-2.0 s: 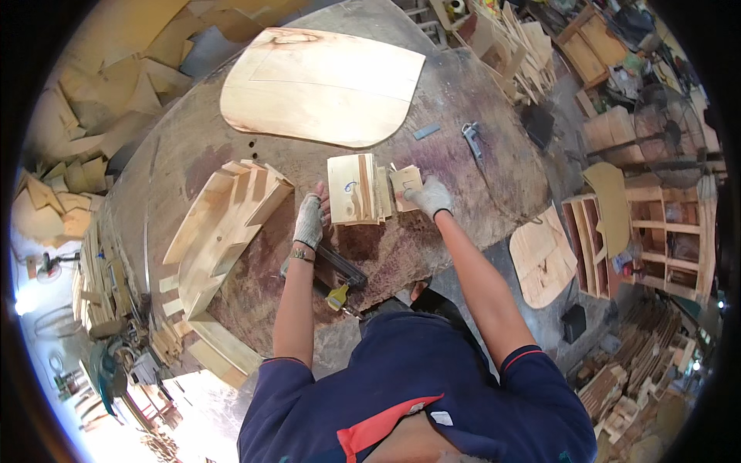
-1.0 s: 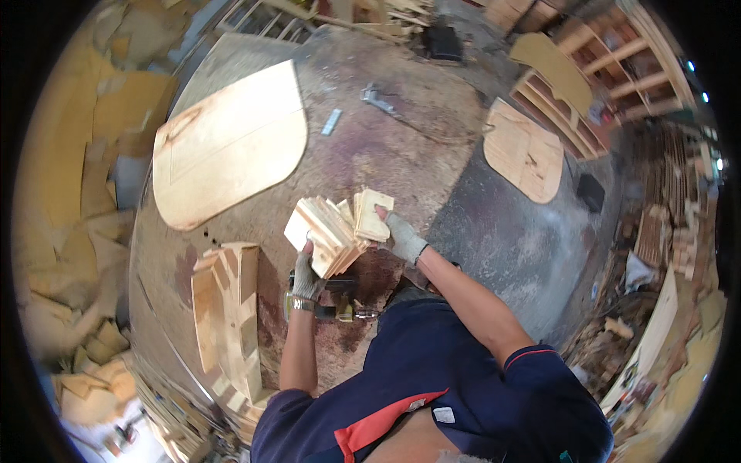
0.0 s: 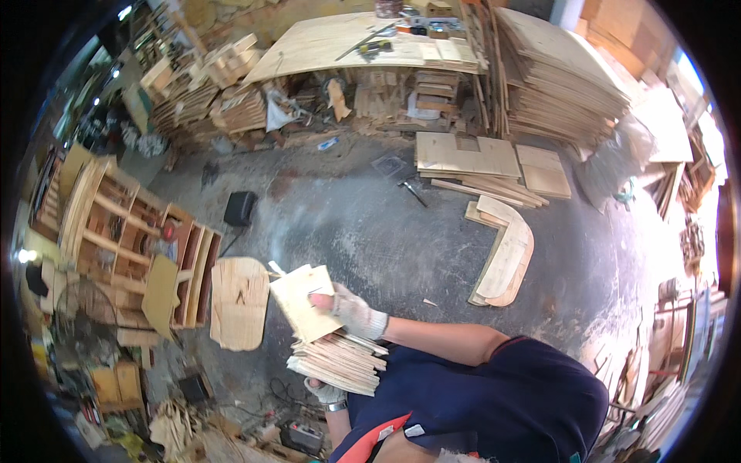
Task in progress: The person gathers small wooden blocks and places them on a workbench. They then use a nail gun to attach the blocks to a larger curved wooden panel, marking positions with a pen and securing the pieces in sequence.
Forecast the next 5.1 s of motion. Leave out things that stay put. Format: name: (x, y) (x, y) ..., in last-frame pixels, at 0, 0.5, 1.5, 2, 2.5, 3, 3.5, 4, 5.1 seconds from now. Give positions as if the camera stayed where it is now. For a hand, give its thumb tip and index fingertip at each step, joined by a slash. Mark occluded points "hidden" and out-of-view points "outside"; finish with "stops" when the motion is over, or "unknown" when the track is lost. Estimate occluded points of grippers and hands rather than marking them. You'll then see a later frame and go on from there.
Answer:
large stack of plywood pieces marked 6: (338, 362) (375, 258) (348, 106) (388, 50) (420, 42) (415, 48) (400, 34) (411, 44) (426, 50)
small stack of plywood pieces marked 5: (306, 301) (373, 169) (454, 93) (460, 83) (451, 63) (444, 54) (445, 39) (449, 43) (446, 48)
left hand: (311, 380)/(312, 347) (334, 243)/(353, 234) (329, 107)/(347, 96) (376, 42)/(384, 46) (417, 35)/(420, 39) (413, 42)/(409, 45) (402, 31)/(392, 30) (413, 41)/(403, 38) (424, 43)/(421, 46)
right hand: (312, 299)/(298, 295) (384, 160)/(368, 159) (459, 92)/(454, 98) (467, 82)/(462, 88) (453, 61)/(459, 69) (443, 51)/(453, 60) (446, 38)/(452, 44) (453, 39)/(457, 48) (449, 69)/(457, 73)

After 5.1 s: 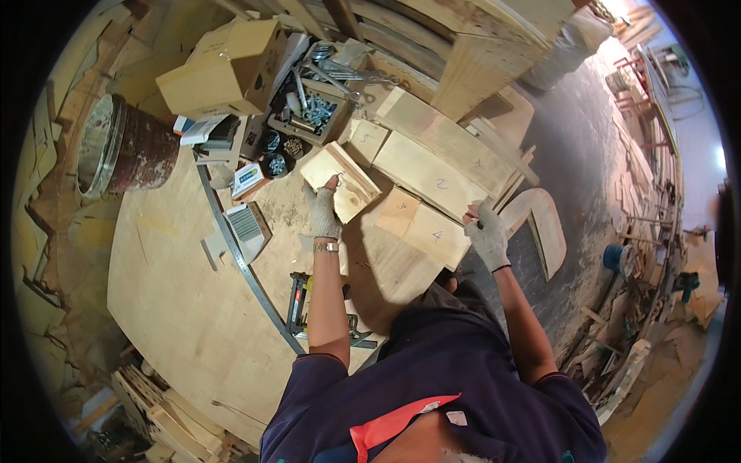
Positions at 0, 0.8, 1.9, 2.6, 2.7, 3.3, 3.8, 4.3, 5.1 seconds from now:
large stack of plywood pieces marked 6: (340, 181) (339, 188) (313, 221) (316, 223) (316, 223) (347, 162) (330, 156) (337, 149) (356, 128)
small stack of plywood pieces marked 5: (365, 141) (362, 142) (364, 146) (338, 181) (337, 179) (455, 237) (446, 239) (451, 244) (372, 212)
left hand: (334, 179)/(312, 172) (332, 187)/(306, 182) (302, 219)/(289, 212) (308, 221)/(291, 214) (306, 221)/(289, 214) (335, 149)/(331, 136) (296, 169)/(274, 172) (323, 167)/(302, 165) (359, 216)/(350, 203)
right hand: (464, 218)/(470, 208) (364, 140)/(366, 127) (366, 148)/(379, 130) (328, 184)/(348, 155) (329, 186)/(349, 161) (456, 234)/(461, 223) (450, 237)/(451, 222) (453, 241)/(454, 225) (378, 209)/(394, 194)

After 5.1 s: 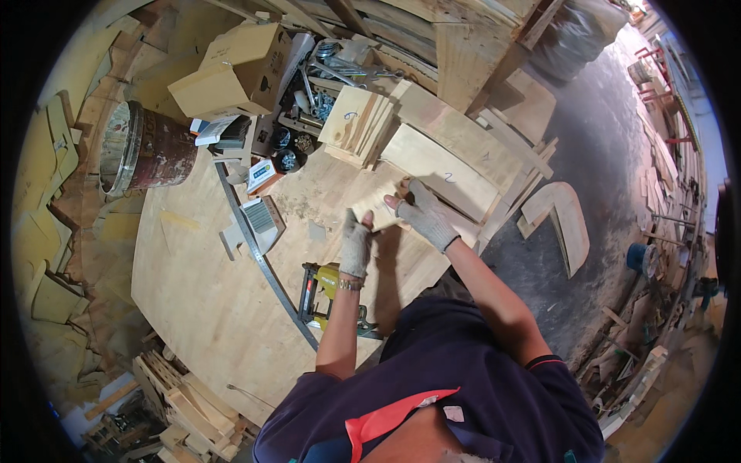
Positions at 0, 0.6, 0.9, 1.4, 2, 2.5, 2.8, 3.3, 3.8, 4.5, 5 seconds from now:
small stack of plywood pieces marked 5: (380, 208) (360, 191) (360, 186) hidden hidden hidden hidden hidden hidden hidden hidden
black marker pen: hidden (472, 242) (523, 266) hidden hidden hidden hidden hidden hidden hidden hidden
left hand: (368, 213)/(361, 199) (353, 198)/(345, 204) (370, 219)/(342, 219) (563, 302)/(564, 284) (618, 303)/(619, 298) (636, 354)/(635, 352) (643, 350)/(640, 349) (659, 309)/(656, 304) (676, 285)/(674, 274) (675, 299)/(674, 287) (669, 299)/(667, 287)
right hand: (384, 206)/(403, 191) (459, 239)/(462, 231) (514, 263)/(514, 252) (548, 372)/(546, 369) (536, 372)/(531, 375) (536, 377)/(531, 376) (560, 384)/(556, 385) (644, 340)/(641, 339) (664, 328)/(660, 332) (662, 319)/(656, 323) (664, 317)/(658, 318)

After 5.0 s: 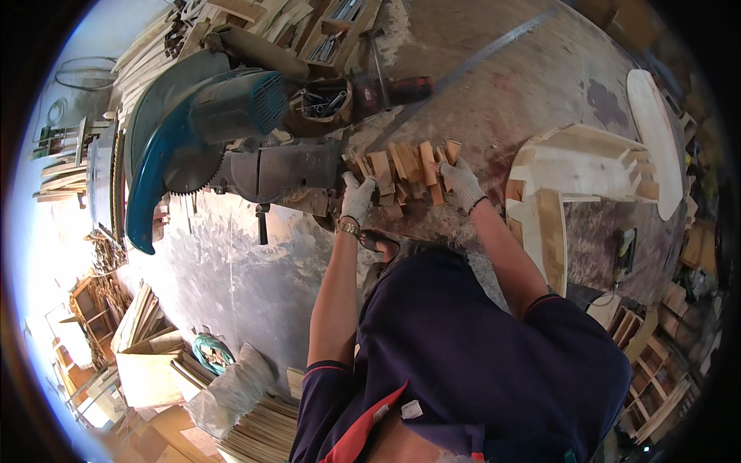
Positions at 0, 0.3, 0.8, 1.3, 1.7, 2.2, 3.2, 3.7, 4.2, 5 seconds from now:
bunch of small wooden blocks: (405, 174) (402, 175) (401, 179) (413, 192) (410, 205) (391, 364) (464, 455) outside outside outside
left hand: (379, 177)/(356, 176) (390, 173)/(359, 177) (384, 178)/(363, 175) (392, 191)/(373, 184) (396, 205)/(374, 195) (380, 373)/(373, 357) (469, 450)/(473, 442) (463, 459)/(468, 451) outside outside
right hand: (428, 163)/(438, 163) (425, 168)/(421, 161) (415, 172)/(412, 166) (429, 182)/(421, 181) (438, 187)/(420, 187) (382, 337)/(375, 325) (449, 457)/(457, 443) outside/(451, 456) outside outside

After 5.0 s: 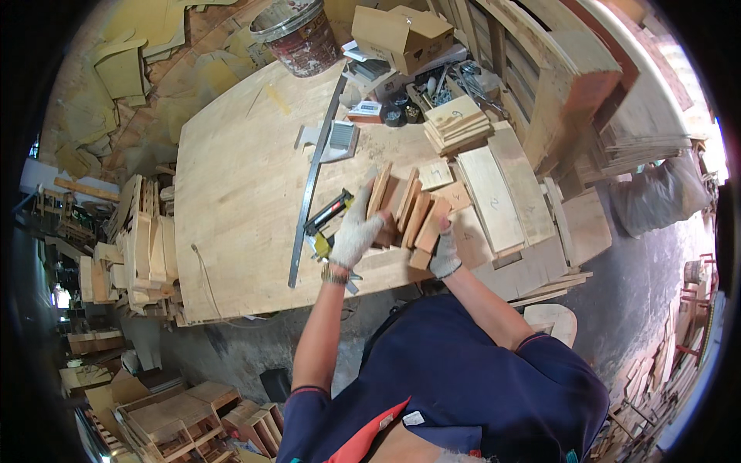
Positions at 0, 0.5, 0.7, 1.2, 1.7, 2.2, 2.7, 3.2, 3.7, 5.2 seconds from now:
bunch of small wooden blocks: (406, 213) (403, 134) (396, 141) (396, 141) (396, 141) (396, 141) hidden hidden hidden hidden
yellow-green nail gun: (328, 223) (328, 223) (328, 223) (344, 220) (367, 204) (380, 222) stops
black marker pen: hidden hidden hidden hidden (396, 233) (349, 328) hidden hidden hidden hidden
left hand: (384, 214)/(373, 183) (389, 159)/(387, 134) (361, 180)/(350, 160) (355, 244)/(345, 235) (400, 230)/(401, 226) (359, 375)/(355, 372) (434, 461)/(434, 459) outside outside outside
right hand: (445, 213)/(410, 201) (421, 136)/(418, 135) (427, 150)/(428, 146) (421, 167)/(420, 166) (384, 240)/(383, 236) (350, 341)/(346, 337) (367, 430)/(355, 429) (369, 402)/(362, 395) outside outside

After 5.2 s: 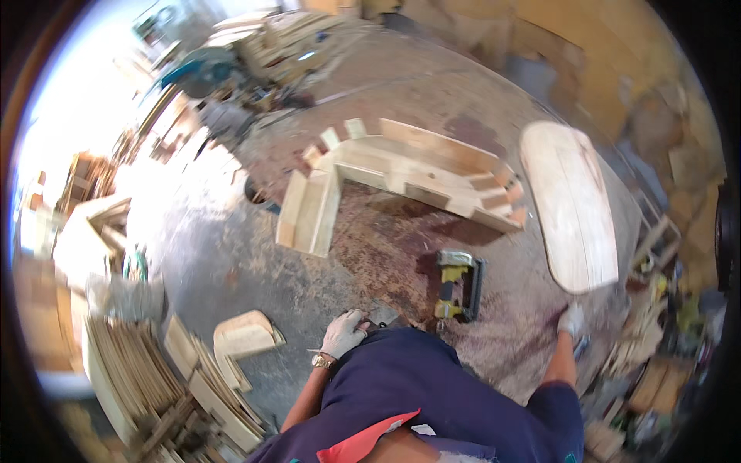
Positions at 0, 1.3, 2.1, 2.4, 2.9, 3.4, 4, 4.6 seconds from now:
strip of silver nails: hidden (295, 400) outside outside (372, 458) (400, 357) (454, 341) (527, 339)
left hand: (367, 325)/(364, 317) (306, 389)/(309, 385) outside outside (371, 451)/(369, 447) (394, 343)/(394, 347) (451, 338)/(445, 334) (430, 275)/(417, 282)
right hand: (571, 309)/(571, 306) (299, 378)/(307, 374) outside outside (376, 460)/(373, 457) (407, 367)/(402, 369) (460, 341)/(459, 340) (479, 322)/(487, 320)

